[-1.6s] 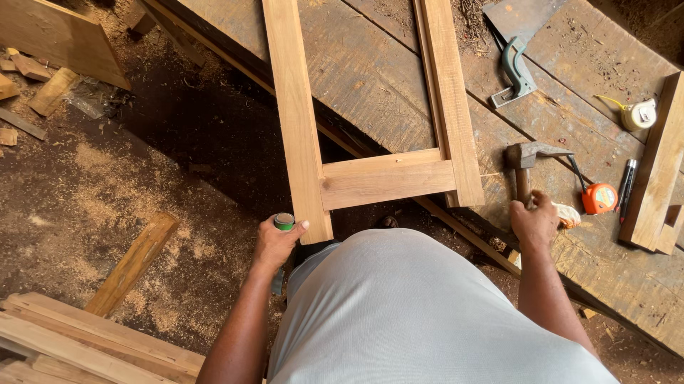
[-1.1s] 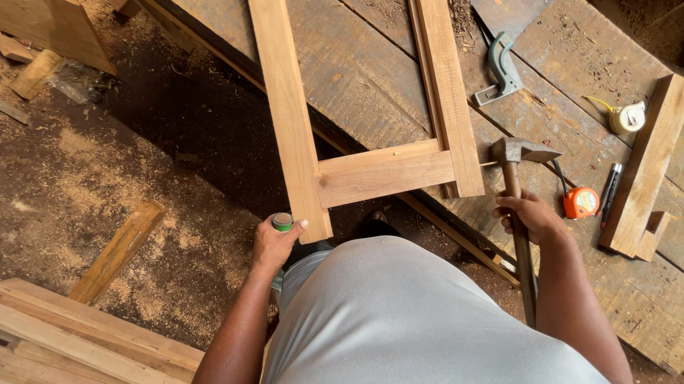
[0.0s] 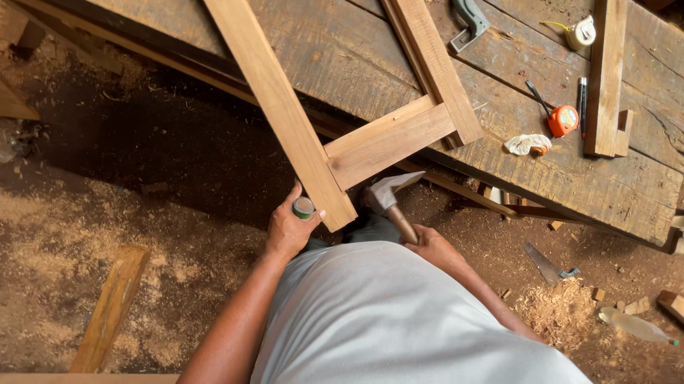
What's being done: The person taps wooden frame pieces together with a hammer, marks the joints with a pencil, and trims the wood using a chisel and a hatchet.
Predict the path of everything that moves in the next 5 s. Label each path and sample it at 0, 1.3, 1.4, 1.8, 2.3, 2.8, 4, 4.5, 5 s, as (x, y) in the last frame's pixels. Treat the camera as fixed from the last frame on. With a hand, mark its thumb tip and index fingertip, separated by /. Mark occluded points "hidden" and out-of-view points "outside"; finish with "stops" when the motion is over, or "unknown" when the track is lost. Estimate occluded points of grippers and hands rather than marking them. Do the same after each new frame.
green-handled chisel: (303, 208) (317, 195) (320, 191) (321, 178) (327, 183) (328, 150) (392, 79) (425, 83) (422, 81)
wooden-handled hatchet hammer: (393, 211) (412, 206) (411, 205) (434, 191) (442, 154) (457, 158) stops
wooden frame: (387, 142) (401, 127) (400, 122) (403, 100) (415, 107) (424, 140) stops
left hand: (324, 213)/(297, 182) (342, 204)/(313, 166) (346, 198)/(313, 161) (346, 186)/(311, 150) (355, 189)/(323, 159) (369, 159)/(350, 134) (429, 93)/(394, 71) (460, 96)/(438, 83) (454, 96)/(433, 84)
right hand: (404, 247)/(405, 234) (421, 244)/(427, 236) (419, 242)/(425, 229) (459, 223)/(453, 217) (463, 190)/(464, 180) (469, 193)/(470, 182) (463, 190)/(464, 182) (475, 173)/(461, 180) (476, 171)/(462, 179)

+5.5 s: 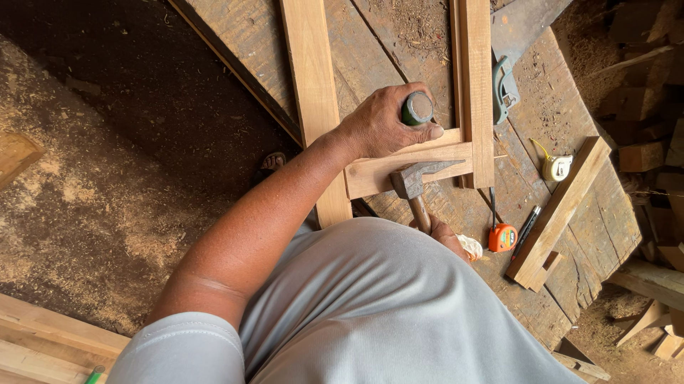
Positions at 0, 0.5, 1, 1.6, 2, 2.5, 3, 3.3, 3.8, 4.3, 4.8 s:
green-handled chisel: (418, 109) (424, 115) (424, 121) (411, 115) (408, 101) (414, 117) (419, 137) (403, 131) (398, 103) (400, 117) (349, 102)
wooden-handled hatchet hammer: (415, 195) (480, 167) (499, 135) (476, 144) (503, 150) (499, 157) (501, 157) (464, 145) (485, 151) (494, 160) (480, 164)
left hand: (441, 135)/(428, 112) (441, 143)/(436, 113) (441, 150)/(432, 125) (436, 139)/(424, 129) (433, 125)/(419, 110) (436, 140)/(426, 123) (434, 159)/(426, 138) (423, 158)/(427, 126) (425, 131)/(408, 111) (423, 139)/(409, 123) (382, 124)/(365, 113)
right hand: (426, 223)/(411, 223) (459, 210)/(468, 212) (477, 179)/(496, 170) (469, 189)/(483, 184) (475, 196)/(488, 193) (471, 198)/(483, 200) (478, 189)/(494, 185) (472, 178)/(485, 160) (466, 190)/(480, 189) (467, 196)/(479, 197) (462, 197)/(473, 197)

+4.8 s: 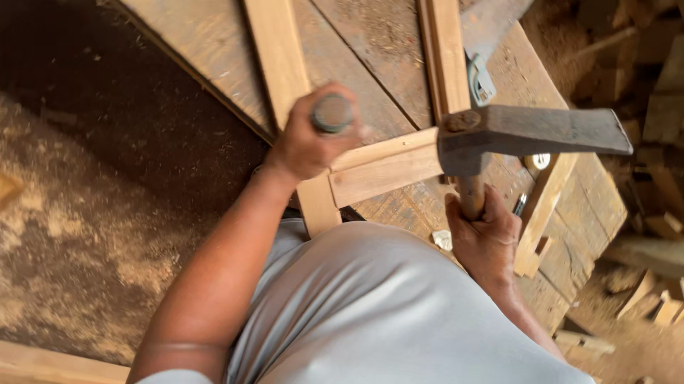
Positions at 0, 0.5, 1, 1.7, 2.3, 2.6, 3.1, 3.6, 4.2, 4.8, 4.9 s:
green-handled chisel: (332, 114) (289, 131) (298, 143) (311, 151) (299, 148) (308, 152) (305, 143) (303, 134) (316, 155) (323, 161) (325, 161)
wooden-handled hatchet hammer: (468, 162) (463, 168) (442, 169) (388, 161) (421, 159) (397, 162) (380, 159) (437, 154) (434, 167) (395, 178) (404, 180)
left hand: (367, 133)/(349, 123) (332, 139)/(315, 129) (337, 155)/(323, 145) (346, 169)/(338, 154) (340, 158)/(325, 149) (346, 169)/(335, 140) (362, 160)/(361, 139) (341, 145)/(326, 133) (351, 169)/(340, 156) (369, 182)/(365, 146) (374, 180)/(374, 153)
right hand: (453, 196)/(465, 195) (446, 195)/(457, 196) (435, 196)/(444, 186) (414, 194)/(418, 168) (426, 191)/(438, 167) (415, 188)/(420, 166) (412, 188)/(411, 167) (437, 184)/(447, 172) (434, 195)/(442, 184) (424, 195)/(428, 186) (426, 193)/(432, 188)

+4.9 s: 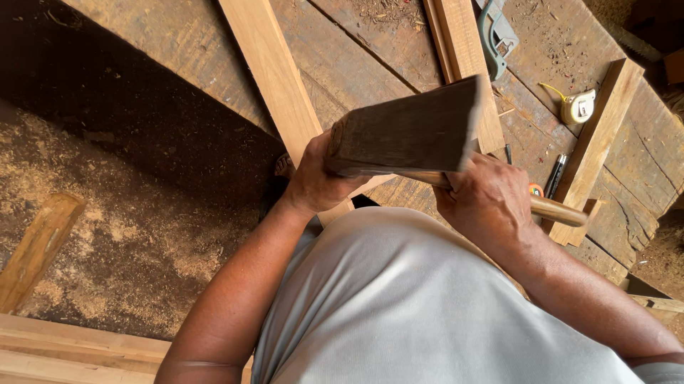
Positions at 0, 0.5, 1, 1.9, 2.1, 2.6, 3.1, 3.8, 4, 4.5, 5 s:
green-handled chisel: (320, 156) (327, 160) (273, 138) (291, 134) (299, 136) (300, 142) (289, 139) (286, 140) (287, 140) (295, 145) (303, 133)
wooden-handled hatchet hammer: (411, 162) (454, 152) (476, 152) (479, 149) (476, 152) (465, 159) (458, 161) (474, 157) (474, 156) (471, 155) (477, 136)
left hand: (376, 168)/(373, 139) (365, 162)/(349, 148) (336, 143)/(279, 111) (336, 133)/(318, 126) (342, 135)/(328, 129) (343, 141)/(328, 139) (332, 132)/(317, 128) (323, 133)/(313, 129) (323, 135)/(315, 131) (329, 142)/(324, 138) (342, 137)/(332, 129)
right hand: (437, 174)/(443, 168) (456, 184)/(463, 168) (463, 199)/(477, 188) (468, 196)/(483, 182) (467, 198)/(484, 182) (461, 202)/(481, 182) (453, 199)/(469, 184) (476, 203)/(491, 180) (481, 203)/(494, 176) (480, 206)/(492, 177) (471, 166)/(487, 149)

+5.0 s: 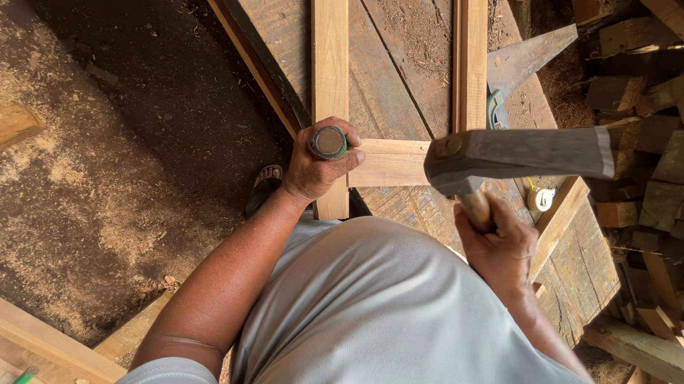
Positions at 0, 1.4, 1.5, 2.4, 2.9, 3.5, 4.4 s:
green-handled chisel: (328, 143) (354, 151) (359, 148) (332, 120) (333, 133) (334, 130) (334, 127)
wooden-handled hatchet hammer: (465, 185) (409, 143) (459, 138) (463, 158) (462, 161) (398, 165) (444, 151)
left hand: (360, 155)/(353, 147) (379, 160)/(374, 149) (381, 157)/(376, 150) (364, 135)/(353, 127) (367, 146)/(355, 139) (374, 162)/(369, 142) (364, 146)/(353, 140)
right hand: (457, 207)/(471, 197) (426, 183)/(438, 170) (444, 183)/(454, 170) (438, 199)/(448, 196) (438, 196)/(449, 193) (421, 184)/(429, 186) (432, 192)/(441, 193)

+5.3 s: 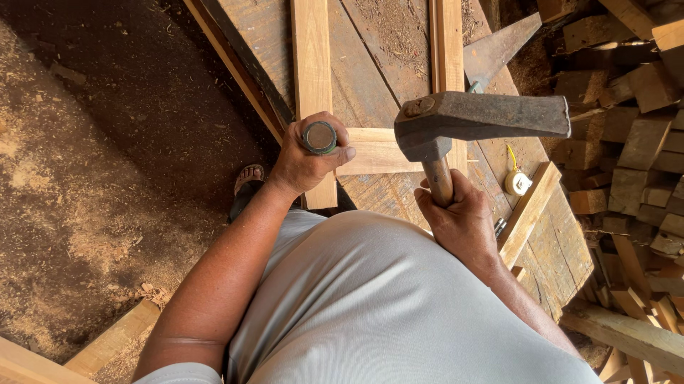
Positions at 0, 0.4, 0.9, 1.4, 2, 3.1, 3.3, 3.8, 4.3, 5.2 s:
green-handled chisel: (318, 138) (329, 146) (333, 147) (327, 141) (321, 133) (310, 151) (309, 153) (311, 161) stops
wooden-handled hatchet hammer: (432, 153) (437, 152) (427, 170) (392, 151) (441, 151) (447, 160) (451, 162) (438, 168) (437, 167) (376, 164)
left hand: (353, 150)/(342, 146) (358, 159)/(348, 153) (366, 158)/(367, 141) (379, 154)/(376, 137) (353, 148)/(341, 143) (345, 166)/(334, 161) (344, 166)/(332, 161) (349, 173)/(335, 170) (345, 172)/(331, 167) (352, 173)/(351, 146)
right hand: (418, 191)/(426, 191) (426, 186)/(439, 185) (417, 176)/(420, 165) (427, 182)/(432, 182) (425, 195)/(434, 188) (429, 193)/(438, 190) (429, 192)/(439, 188) (423, 194)/(433, 187) (420, 196)/(428, 189) (417, 194)/(416, 186)

